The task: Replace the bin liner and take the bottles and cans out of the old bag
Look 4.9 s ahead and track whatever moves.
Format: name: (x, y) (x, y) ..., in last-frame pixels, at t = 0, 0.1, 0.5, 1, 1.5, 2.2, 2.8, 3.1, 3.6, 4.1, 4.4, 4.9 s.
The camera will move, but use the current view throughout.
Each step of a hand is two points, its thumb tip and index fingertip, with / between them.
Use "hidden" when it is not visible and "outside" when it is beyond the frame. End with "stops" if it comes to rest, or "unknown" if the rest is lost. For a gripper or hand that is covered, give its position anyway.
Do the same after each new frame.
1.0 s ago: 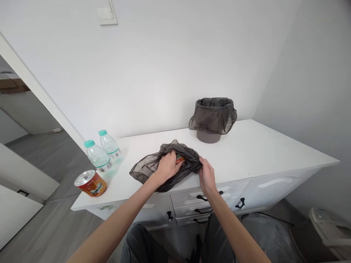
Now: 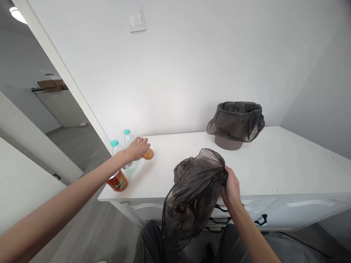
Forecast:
dark translucent trash bag: (193, 197) (193, 198) (191, 202) (192, 210) (206, 192) (194, 174) (197, 180) (194, 175) (193, 176) (178, 176) (174, 173) (182, 173)
small orange can: (148, 152) (146, 155) (144, 156) stops
left hand: (143, 153)/(148, 149) (144, 155)/(147, 153) (161, 163)/(164, 152) (186, 190)/(182, 185) (178, 193)/(178, 189) (185, 176)/(188, 163) (175, 207)/(193, 190) (166, 166)/(171, 164) (187, 168)/(188, 159) (179, 195)/(185, 194) (180, 197)/(180, 182) (177, 176)/(182, 166)
right hand: (225, 167)/(222, 168) (226, 167)/(222, 168) (230, 170)/(224, 171) (219, 166)/(218, 164) (222, 141)/(224, 138) (229, 167)/(234, 170) (235, 203)/(223, 183) (234, 181)/(231, 184) (221, 182)/(227, 188) (185, 160)/(184, 160) (180, 172)/(185, 157) (190, 171)/(186, 161)

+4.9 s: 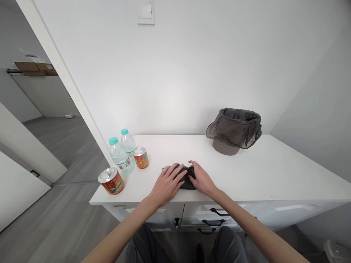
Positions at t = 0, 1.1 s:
left hand: (180, 179)/(185, 169) (164, 209)/(167, 192)

